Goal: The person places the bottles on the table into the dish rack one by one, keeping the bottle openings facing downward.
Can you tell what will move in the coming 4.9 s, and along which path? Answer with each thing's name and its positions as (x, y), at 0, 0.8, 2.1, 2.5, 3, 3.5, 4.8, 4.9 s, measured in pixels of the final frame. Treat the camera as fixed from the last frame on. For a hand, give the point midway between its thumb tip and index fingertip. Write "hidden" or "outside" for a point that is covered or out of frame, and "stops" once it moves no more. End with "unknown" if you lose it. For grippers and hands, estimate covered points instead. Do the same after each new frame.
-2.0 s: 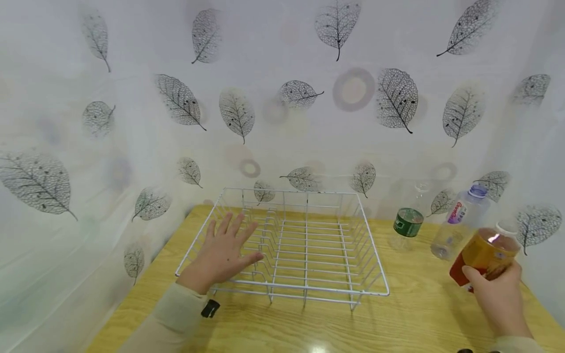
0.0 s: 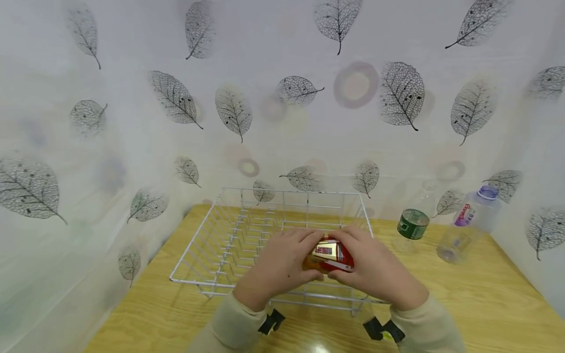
red and amber labeled tea bottle: (323, 254) (320, 254) (330, 237) (334, 244) (335, 247) stops
left hand: (325, 257) (322, 258) (329, 241) (334, 249) (304, 244) (257, 239) (200, 232) (200, 232)
right hand: (328, 256) (324, 258) (341, 220) (334, 230) stops

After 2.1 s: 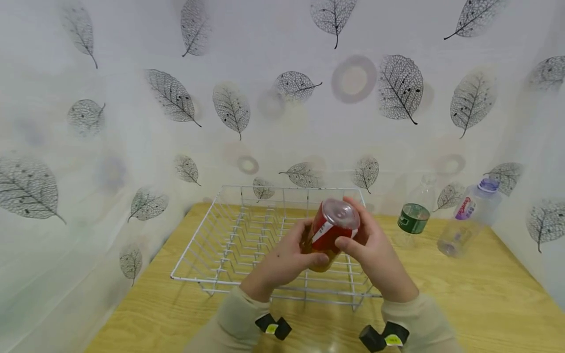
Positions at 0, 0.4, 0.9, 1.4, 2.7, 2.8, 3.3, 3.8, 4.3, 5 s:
red and amber labeled tea bottle: (328, 233) (333, 239) (334, 243) (335, 243) (335, 246) (335, 245) (330, 219) (309, 201) (298, 196) (296, 194)
left hand: (328, 237) (334, 245) (304, 240) (256, 236) (200, 230) stops
right hand: (340, 216) (333, 226) (333, 225) (333, 224) (333, 226) (335, 225) (335, 201) (312, 177) (301, 175) (303, 176)

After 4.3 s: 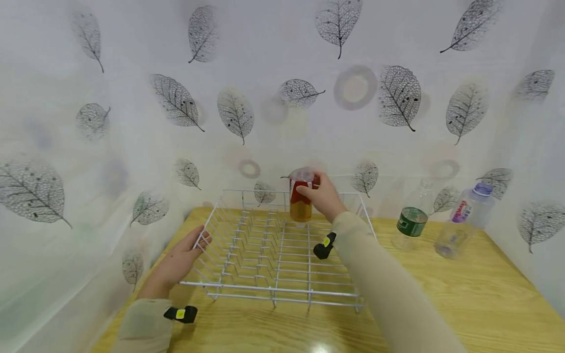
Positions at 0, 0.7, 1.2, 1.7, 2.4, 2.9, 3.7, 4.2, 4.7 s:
right hand: (303, 179) (305, 180) (314, 174) (349, 165) (418, 191) (431, 215) (409, 229) (410, 231) (410, 226)

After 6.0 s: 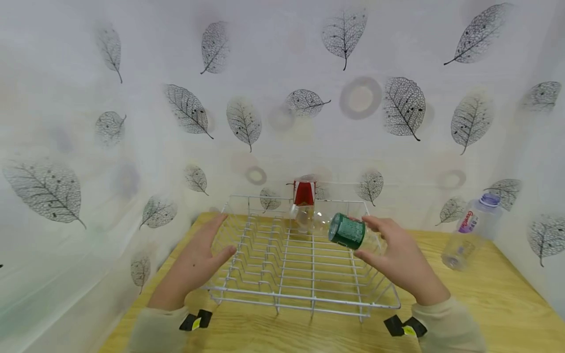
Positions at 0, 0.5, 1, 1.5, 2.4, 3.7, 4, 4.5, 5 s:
clear bottle with green label: (343, 229) (317, 246) (315, 250) (312, 253) (313, 242) (330, 255) (334, 253) (344, 250) (347, 247)
left hand: (231, 229) (292, 241) (315, 252) (313, 254) (312, 245) (330, 255) (326, 253) (281, 236) (241, 226)
right hand: (357, 234) (333, 247) (330, 251) (326, 254) (346, 230) (334, 233) (337, 230) (346, 225) (350, 225)

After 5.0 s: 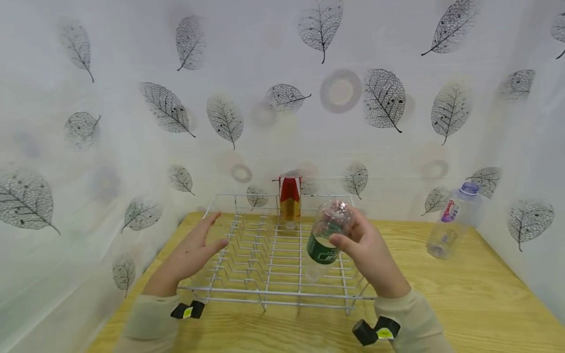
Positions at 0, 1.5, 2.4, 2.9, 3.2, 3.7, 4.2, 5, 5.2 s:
clear bottle with green label: (326, 242) (336, 228) (327, 198) (319, 195) (318, 194) stops
left hand: (223, 225) (193, 242) stops
right hand: (330, 219) (343, 205) (334, 175) (326, 170) (323, 170) (317, 175) (320, 176) (352, 168) (369, 177)

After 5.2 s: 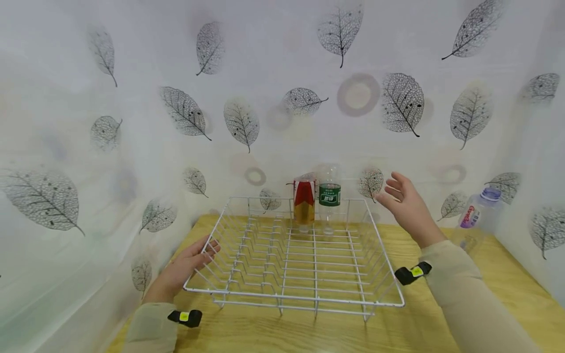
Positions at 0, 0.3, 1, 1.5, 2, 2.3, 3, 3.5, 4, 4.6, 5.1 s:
clear purple-topped Ganten bottle: (475, 224) (475, 224) (475, 224) (473, 226) (470, 224) (472, 227) (454, 209) (404, 202) (370, 210) (323, 247) (322, 258)
left hand: (210, 244) (210, 245) (209, 245) (209, 245) (209, 245) (210, 245) (210, 245) (206, 241) (215, 233) (284, 243) (315, 260)
right hand: (387, 182) (417, 205) (489, 236) (470, 242) (463, 239) (463, 241) (447, 231) (410, 225) (386, 230) (345, 251) (326, 262)

